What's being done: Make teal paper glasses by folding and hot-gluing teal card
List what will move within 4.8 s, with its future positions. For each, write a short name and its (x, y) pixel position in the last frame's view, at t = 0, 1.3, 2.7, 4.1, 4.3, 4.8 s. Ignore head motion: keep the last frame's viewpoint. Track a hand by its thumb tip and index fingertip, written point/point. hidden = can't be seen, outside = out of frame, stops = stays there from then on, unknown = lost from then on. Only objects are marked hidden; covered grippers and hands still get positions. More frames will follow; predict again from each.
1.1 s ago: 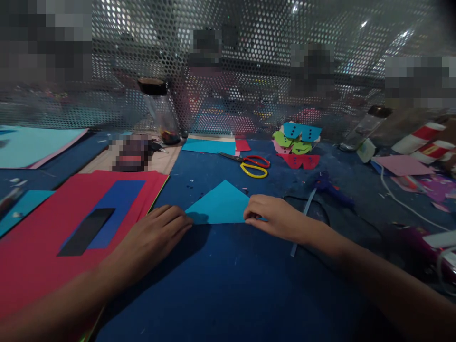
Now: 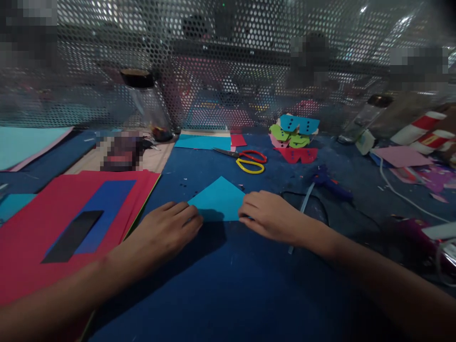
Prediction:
left hand: (199, 224)/(198, 227) (199, 224)/(199, 228) (201, 222)/(195, 225) (175, 224)/(174, 229) (173, 225)/(173, 230) (172, 223)/(168, 230)
right hand: (242, 222)/(243, 220) (241, 225)/(242, 224) (250, 220)/(253, 222) (266, 217)/(267, 220) (266, 217)/(267, 220) (271, 217)/(271, 219)

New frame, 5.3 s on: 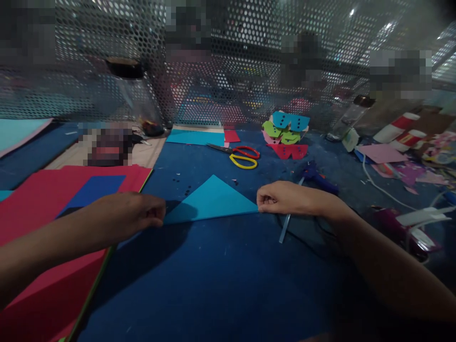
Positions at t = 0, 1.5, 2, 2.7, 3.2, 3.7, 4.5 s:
left hand: (158, 217)/(155, 225) (206, 217)/(205, 219) (205, 215)/(204, 220) (203, 212)/(205, 217) (202, 214)/(203, 215) (200, 213)/(208, 217) (206, 225)/(220, 219)
right hand: (262, 209)/(264, 211) (261, 210)/(265, 208) (254, 203)/(255, 203) (224, 214)/(230, 215) (224, 214)/(232, 214) (227, 213)/(233, 214) (236, 211)/(240, 213)

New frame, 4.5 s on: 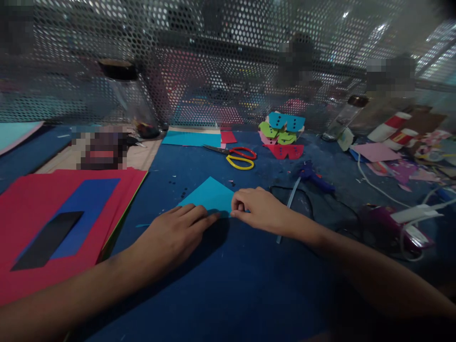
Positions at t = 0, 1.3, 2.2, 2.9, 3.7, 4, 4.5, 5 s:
left hand: (203, 228)/(218, 221) (210, 230)/(224, 220) (210, 230)/(224, 220) (215, 231)/(229, 217) stops
right hand: (233, 212)/(238, 214) (249, 213)/(254, 214) (257, 212)/(264, 209) (263, 211)/(262, 208) (231, 214)/(235, 211) (240, 213)/(240, 211) (257, 213)/(258, 202) (263, 207)/(259, 203)

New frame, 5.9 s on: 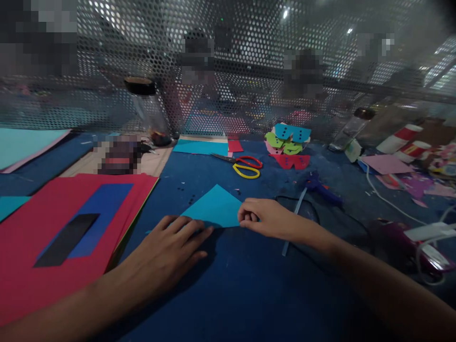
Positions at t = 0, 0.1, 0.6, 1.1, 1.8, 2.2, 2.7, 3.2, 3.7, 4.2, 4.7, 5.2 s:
left hand: (205, 248)/(214, 232) (202, 248)/(212, 233) (194, 225)/(189, 230) (194, 227)/(178, 233) (183, 227)/(175, 231) (183, 225)/(169, 230) (180, 228)/(165, 231) (173, 227)/(163, 229) (170, 239)/(180, 241) (193, 261)/(193, 233) (203, 271)/(207, 231) (198, 267)/(196, 233)

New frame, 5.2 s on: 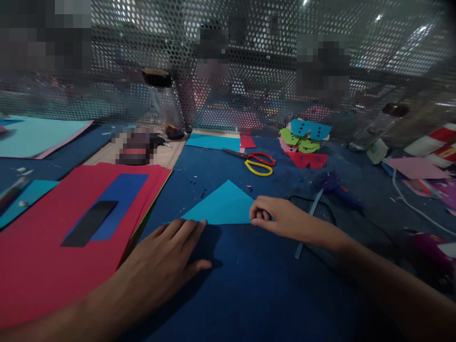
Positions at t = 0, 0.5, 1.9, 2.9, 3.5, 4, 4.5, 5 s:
left hand: (208, 260)/(206, 227) (196, 257)/(197, 228) (202, 230)/(213, 226) (209, 223)/(209, 228) (207, 221)/(203, 226) (204, 222)/(198, 224) (198, 222)/(195, 225) (197, 222)/(193, 225)
right hand: (254, 221)/(254, 222) (254, 221)/(254, 223) (252, 224)/(255, 223) (254, 227)/(258, 230) (253, 223)/(264, 224) (256, 223)/(266, 224) (261, 223)/(268, 223) (263, 223)/(269, 223)

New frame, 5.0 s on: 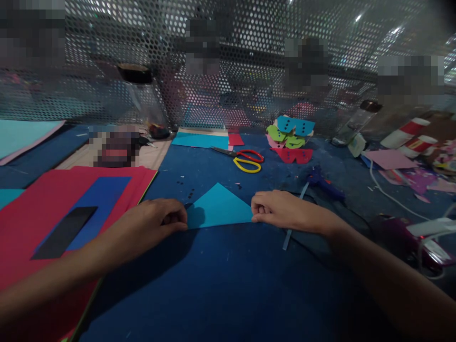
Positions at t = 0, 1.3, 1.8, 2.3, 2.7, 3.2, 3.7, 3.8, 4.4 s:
left hand: (185, 223)/(182, 226) (179, 225)/(170, 226) (175, 227)/(164, 228) (172, 227)/(162, 229) (179, 229)/(178, 226) (200, 223)/(194, 228) stops
right hand: (252, 219)/(258, 218) (262, 219)/(268, 216) (261, 219)/(268, 216) (260, 219)/(267, 216) (260, 219)/(268, 216) (260, 219)/(268, 216) (255, 214)/(259, 211) (241, 219)/(246, 216) (235, 221)/(240, 222)

